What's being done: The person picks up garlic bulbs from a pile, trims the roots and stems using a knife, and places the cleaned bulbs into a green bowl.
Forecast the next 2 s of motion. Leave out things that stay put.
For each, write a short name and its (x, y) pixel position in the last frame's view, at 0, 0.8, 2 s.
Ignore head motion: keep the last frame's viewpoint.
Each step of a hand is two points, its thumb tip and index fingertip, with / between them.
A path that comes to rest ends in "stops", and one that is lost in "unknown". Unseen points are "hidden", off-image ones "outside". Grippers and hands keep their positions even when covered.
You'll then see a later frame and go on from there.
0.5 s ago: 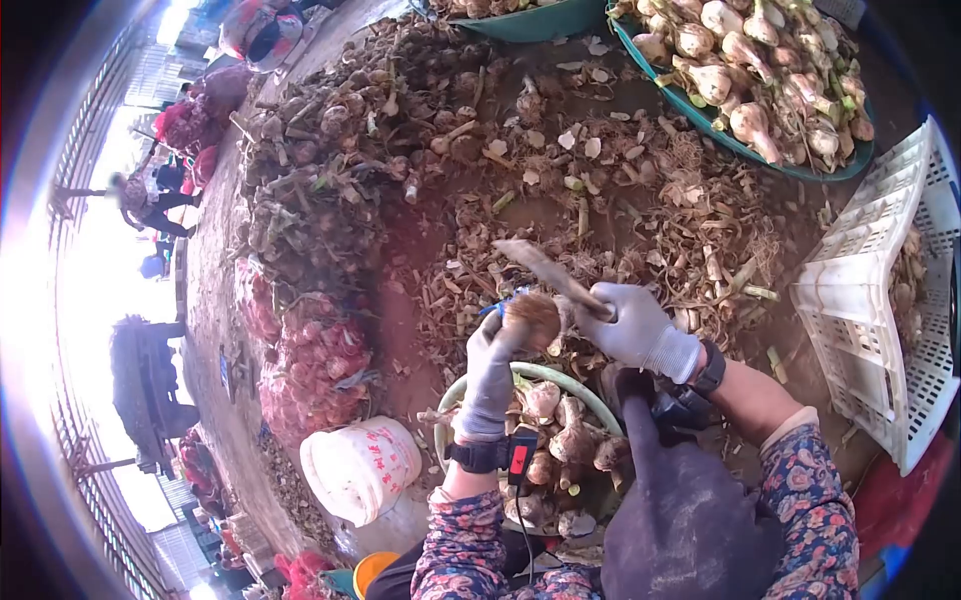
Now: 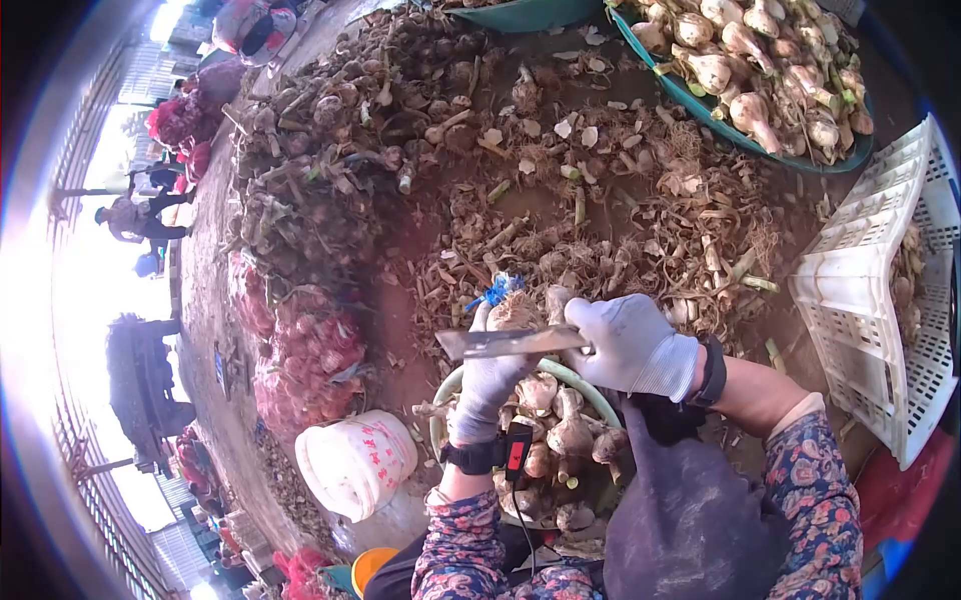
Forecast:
knife: (514, 342) (596, 240) hidden
garlic bulb: (514, 319) (509, 445) (467, 469)
left hand: (542, 341)/(539, 320) (524, 435)/(507, 388) (436, 469)/(454, 449)
right hand: (571, 345)/(583, 326) (589, 270)/(600, 276) (549, 389)/(567, 377)

